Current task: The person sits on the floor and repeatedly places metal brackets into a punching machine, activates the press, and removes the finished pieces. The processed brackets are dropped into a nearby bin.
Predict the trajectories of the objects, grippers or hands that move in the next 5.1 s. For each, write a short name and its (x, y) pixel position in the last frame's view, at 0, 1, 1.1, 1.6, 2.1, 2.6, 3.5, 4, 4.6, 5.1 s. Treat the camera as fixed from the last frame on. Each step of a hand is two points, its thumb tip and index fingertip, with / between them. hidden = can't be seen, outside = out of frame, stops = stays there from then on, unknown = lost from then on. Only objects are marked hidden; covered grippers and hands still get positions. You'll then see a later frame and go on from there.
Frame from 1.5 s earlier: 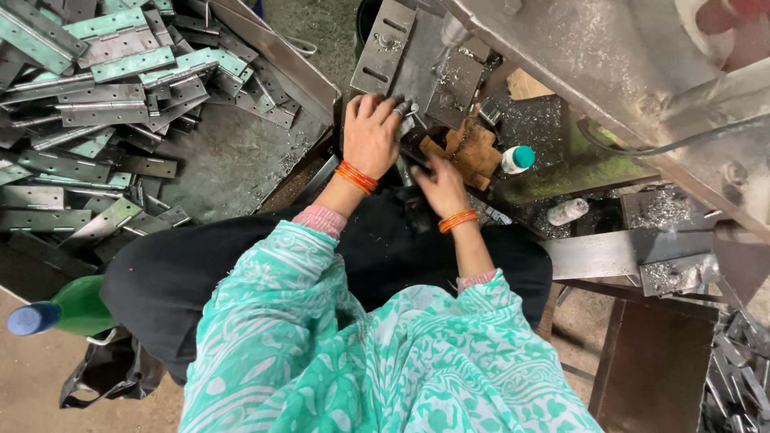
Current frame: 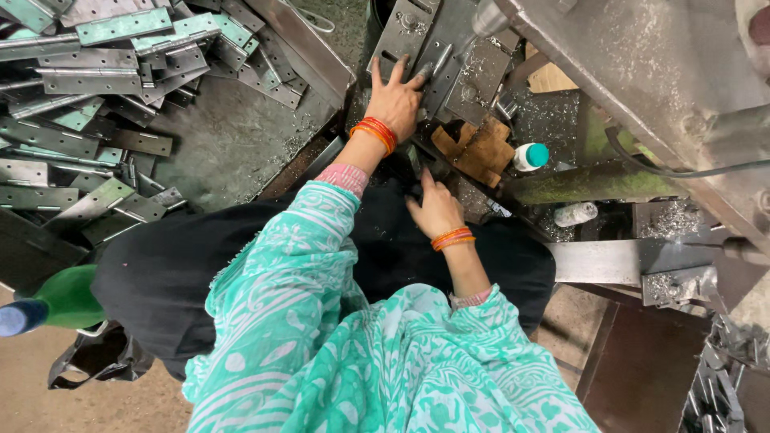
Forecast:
steel butt hinge: (440, 69) (444, 57) (440, 60) (444, 46) (444, 41) (449, 35) (454, 17) (439, 21) stops
steel butt hinge: (273, 79) (273, 79) (273, 79) (273, 79) (273, 79) (273, 79) (273, 79) (258, 80) (249, 75) (234, 102)
bent metal machine lever with black grip: (419, 171) (411, 180) (409, 182) (407, 178) (406, 179) (400, 187) (402, 181) (400, 159) stops
left hand: (411, 112)/(413, 100) (421, 99)/(419, 87) (421, 97)/(418, 88) (424, 81)/(419, 74) (424, 81)/(420, 73) (430, 74)/(427, 67) (434, 57)/(430, 47) (282, 112)/(271, 97) (279, 110)/(277, 102) (241, 123)/(225, 117)
right hand: (409, 201)/(428, 167) (393, 210)/(415, 180) (393, 206)/(418, 174) (395, 210)/(413, 175) (392, 205)/(414, 169) (386, 216)/(407, 179) (392, 213)/(412, 175) (391, 189)/(407, 159) (390, 190)/(405, 158) (390, 192)/(404, 165)

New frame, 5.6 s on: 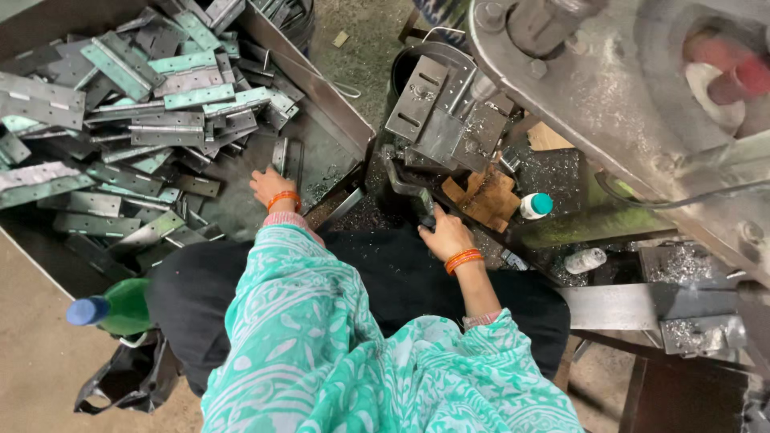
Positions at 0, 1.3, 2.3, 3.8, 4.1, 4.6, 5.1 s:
steel butt hinge: hidden (284, 140) (445, 135) (457, 105) (458, 104) (462, 96) (461, 94)
bent metal machine lever with black grip: (425, 202) (450, 198) (440, 198) (434, 199) (426, 219) (434, 202) (426, 215)
left hand: (288, 182)/(273, 172) (299, 160)/(274, 126) (420, 172)/(430, 149) (440, 132)/(438, 131) (444, 132)/(442, 125) (449, 121)/(442, 117) (447, 116)/(445, 107)
right hand: (420, 229)/(437, 203) (424, 232)/(444, 208) (418, 233)/(439, 205) (422, 234)/(436, 211) (408, 254)/(425, 221) (422, 234)/(434, 210) (408, 250)/(415, 227)

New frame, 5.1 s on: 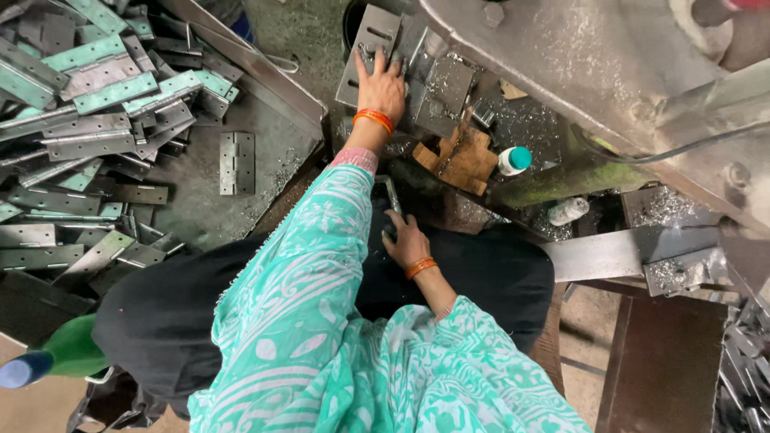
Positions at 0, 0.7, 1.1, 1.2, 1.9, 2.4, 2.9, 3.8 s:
steel butt hinge: (415, 54) (398, 120) (400, 136) (407, 134) (391, 108) (408, 104) (406, 81) (415, 71)
left hand: (404, 82)/(400, 71) (378, 152)/(376, 144) (382, 150)/(376, 140) (387, 136)/(372, 136) (378, 161)/(375, 129) (382, 143)/(388, 128) (386, 120)/(387, 111) (397, 110)/(397, 99)
right hand: (385, 234)/(389, 209) (388, 225)/(395, 202) (412, 176)/(425, 156) (434, 153)/(442, 136) (395, 161)/(391, 135) (391, 247)/(397, 218) (392, 236)/(400, 210) (385, 234)/(392, 218)

